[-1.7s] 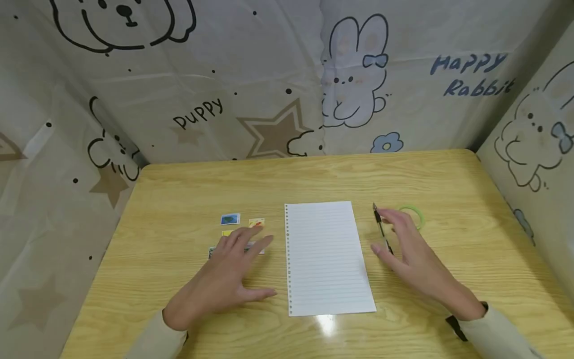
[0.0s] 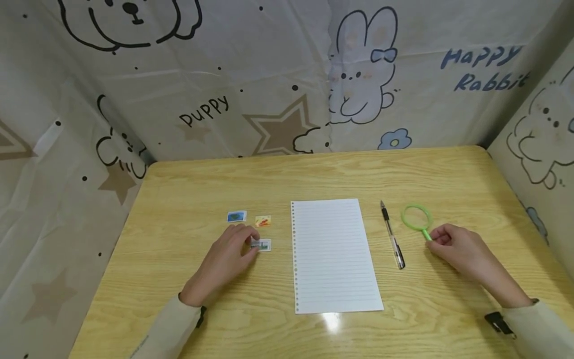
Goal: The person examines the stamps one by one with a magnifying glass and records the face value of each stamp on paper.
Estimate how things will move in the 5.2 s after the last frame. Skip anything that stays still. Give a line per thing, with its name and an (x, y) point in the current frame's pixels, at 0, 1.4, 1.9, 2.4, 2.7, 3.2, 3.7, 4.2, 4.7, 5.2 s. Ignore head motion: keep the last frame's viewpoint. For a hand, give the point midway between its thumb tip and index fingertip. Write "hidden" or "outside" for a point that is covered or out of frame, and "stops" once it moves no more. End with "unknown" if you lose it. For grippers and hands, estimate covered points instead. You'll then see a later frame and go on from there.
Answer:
green magnifying glass: (422, 226) (349, 224) (323, 227) (300, 234) (289, 241) (282, 250) (281, 250) (285, 239) (303, 227) (331, 215)
right hand: (424, 239) (360, 238) (336, 241) (313, 247) (304, 251) (297, 259) (296, 259) (301, 251) (312, 242) (336, 230)

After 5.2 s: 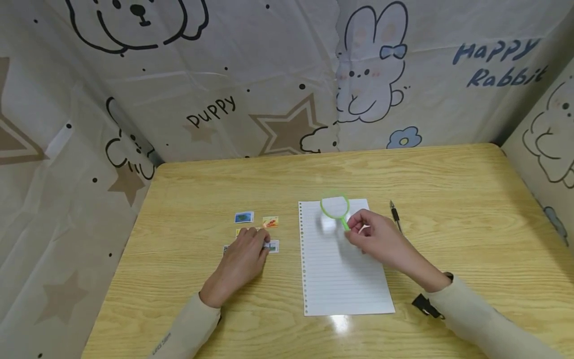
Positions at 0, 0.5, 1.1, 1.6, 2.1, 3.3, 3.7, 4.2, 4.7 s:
green magnifying glass: (340, 215) (369, 207) (405, 208) (428, 219) (435, 222) stops
black and clear pen: (399, 225) (399, 225) (399, 225) (399, 225) (399, 225) (399, 225) (403, 235) (403, 223) (396, 198)
left hand: (267, 245) (267, 244) (267, 247) (267, 247) (274, 249) (308, 257) stops
right hand: (345, 231) (370, 225) (401, 225) (425, 232) (434, 235) (405, 226) (392, 224) (392, 216) (398, 198)

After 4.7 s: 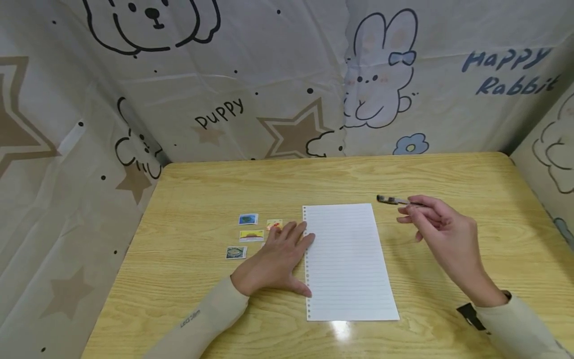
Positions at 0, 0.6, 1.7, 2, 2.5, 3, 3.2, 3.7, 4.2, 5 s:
black and clear pen: (404, 203) (428, 203) (352, 200) (348, 199) (347, 200) (347, 200) (347, 200) (351, 200) (349, 201) (356, 200)
right hand: (404, 205) (393, 203) (327, 206) (325, 207) (324, 208) (324, 208) (325, 208) (327, 208) (327, 207) (340, 196)

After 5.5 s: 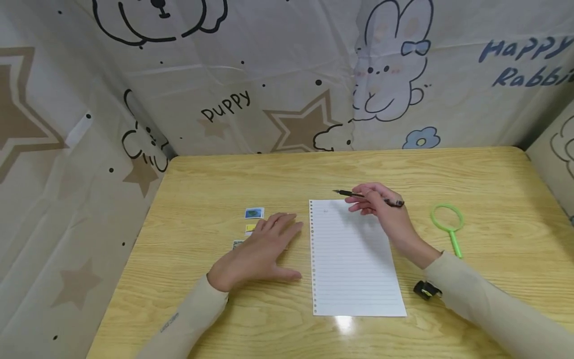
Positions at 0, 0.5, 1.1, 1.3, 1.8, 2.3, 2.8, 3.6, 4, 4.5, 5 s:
black and clear pen: (369, 198) (379, 200) (407, 205) (411, 208) (410, 217) (413, 225) (416, 229) (420, 230) (411, 233) stops
left hand: (301, 248) (291, 241) (286, 237) (284, 237) (276, 237) (268, 238) (249, 242) (245, 244) stops
right hand: (355, 189) (368, 196) (384, 207) (387, 212) (392, 226) (393, 236) (397, 236) (402, 233) (434, 233) (448, 238) (449, 237)

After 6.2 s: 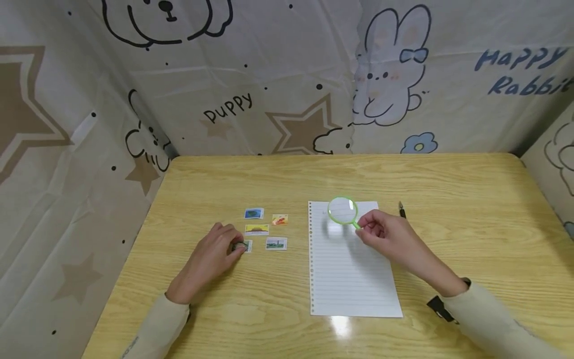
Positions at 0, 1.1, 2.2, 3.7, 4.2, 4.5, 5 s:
green magnifying glass: (350, 219) (272, 238) (257, 250) (301, 223) (339, 220) (357, 220) (398, 220)
right hand: (356, 230) (286, 246) (271, 257) (309, 235) (342, 231) (358, 232) (396, 232)

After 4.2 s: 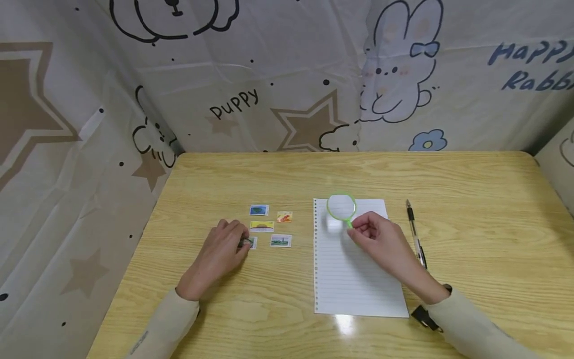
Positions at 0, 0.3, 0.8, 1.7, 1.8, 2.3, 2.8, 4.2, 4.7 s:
green magnifying glass: (345, 217) (363, 218) (405, 219) (439, 230) (441, 230) (444, 231) (444, 230) hidden hidden
black and clear pen: (416, 235) (416, 235) (416, 235) (416, 235) (416, 235) (416, 235) (416, 235) (431, 207) (430, 197)
left hand: (248, 240) (248, 240) (249, 240) (287, 246) (293, 248) (316, 250) (318, 257) stops
right hand: (347, 229) (364, 230) (403, 231) (436, 239) (437, 240) (442, 240) (443, 231) (413, 213) (420, 202)

